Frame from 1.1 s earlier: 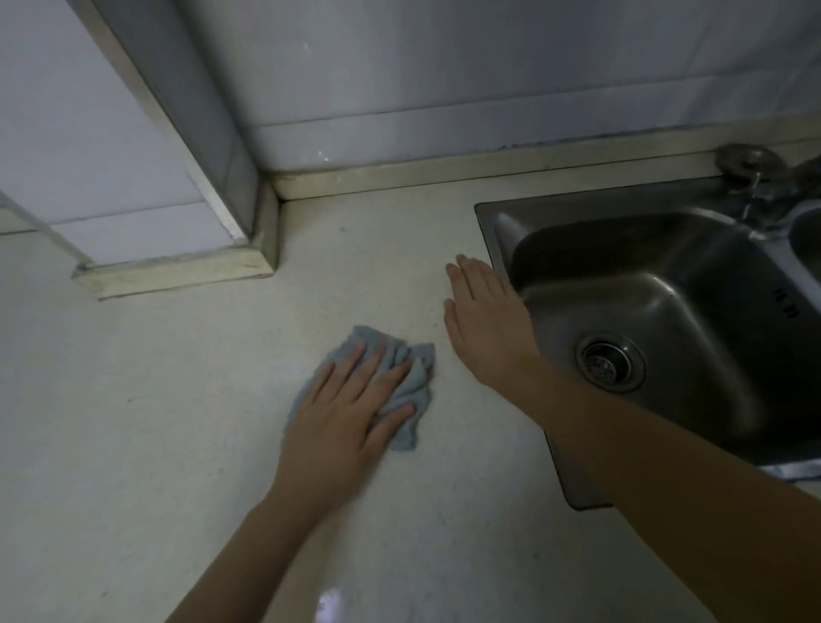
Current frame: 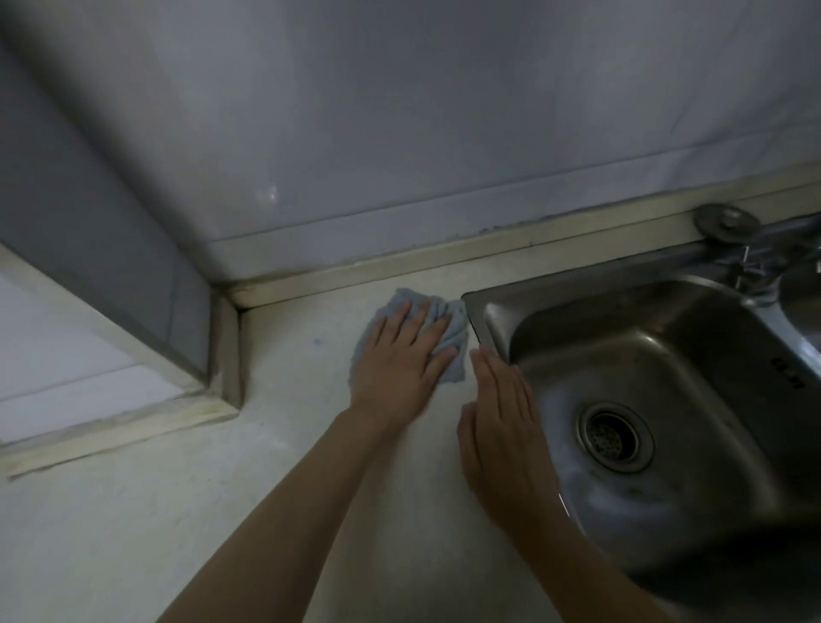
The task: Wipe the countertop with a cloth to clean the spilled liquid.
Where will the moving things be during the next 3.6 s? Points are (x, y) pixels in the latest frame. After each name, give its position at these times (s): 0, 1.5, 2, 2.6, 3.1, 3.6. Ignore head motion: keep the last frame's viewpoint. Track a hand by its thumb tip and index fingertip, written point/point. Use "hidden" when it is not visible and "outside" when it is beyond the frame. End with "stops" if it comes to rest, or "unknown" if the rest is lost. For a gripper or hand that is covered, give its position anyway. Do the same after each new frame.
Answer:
blue-gray cloth: (413, 338) (411, 432) outside outside outside (98, 495)
left hand: (448, 348)/(439, 304) (464, 448)/(453, 390) outside outside outside (99, 541)/(144, 490)
right hand: (470, 404)/(478, 358) (477, 420)/(483, 375) outside outside outside (79, 539)/(98, 488)

